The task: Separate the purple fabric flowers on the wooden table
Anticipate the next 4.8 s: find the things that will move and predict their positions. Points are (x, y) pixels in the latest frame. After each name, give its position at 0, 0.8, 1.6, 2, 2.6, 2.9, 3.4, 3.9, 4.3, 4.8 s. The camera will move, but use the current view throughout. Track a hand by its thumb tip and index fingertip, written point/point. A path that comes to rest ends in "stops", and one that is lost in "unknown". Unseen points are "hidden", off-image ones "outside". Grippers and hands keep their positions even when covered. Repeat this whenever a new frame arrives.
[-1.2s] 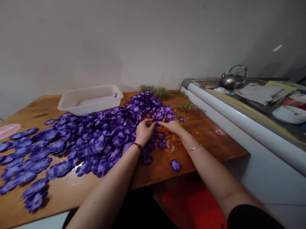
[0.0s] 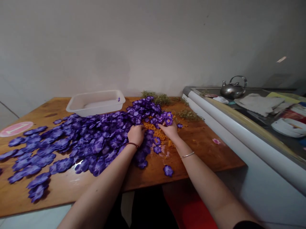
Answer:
sprig of purple fabric flowers: (165, 119) (164, 118) (161, 121) (160, 121) (159, 121) (160, 121) (160, 121) (159, 121) (162, 120) (162, 120)
left hand: (145, 129)/(146, 129) (146, 127)/(147, 128) (150, 127)/(151, 126) (149, 129)/(148, 126) (148, 129)/(144, 123) (148, 128)/(144, 123) (150, 129)/(145, 125) (152, 130)/(147, 126) (149, 128)/(145, 126) (150, 128)/(146, 127)
right hand: (159, 124)/(163, 126) (159, 123)/(164, 126) (153, 127)/(159, 128) (152, 127)/(158, 128) (151, 127)/(156, 130) (154, 123)/(155, 126) (150, 125)/(154, 126) (152, 125)/(156, 126) (154, 124)/(158, 124) (154, 124)/(159, 125)

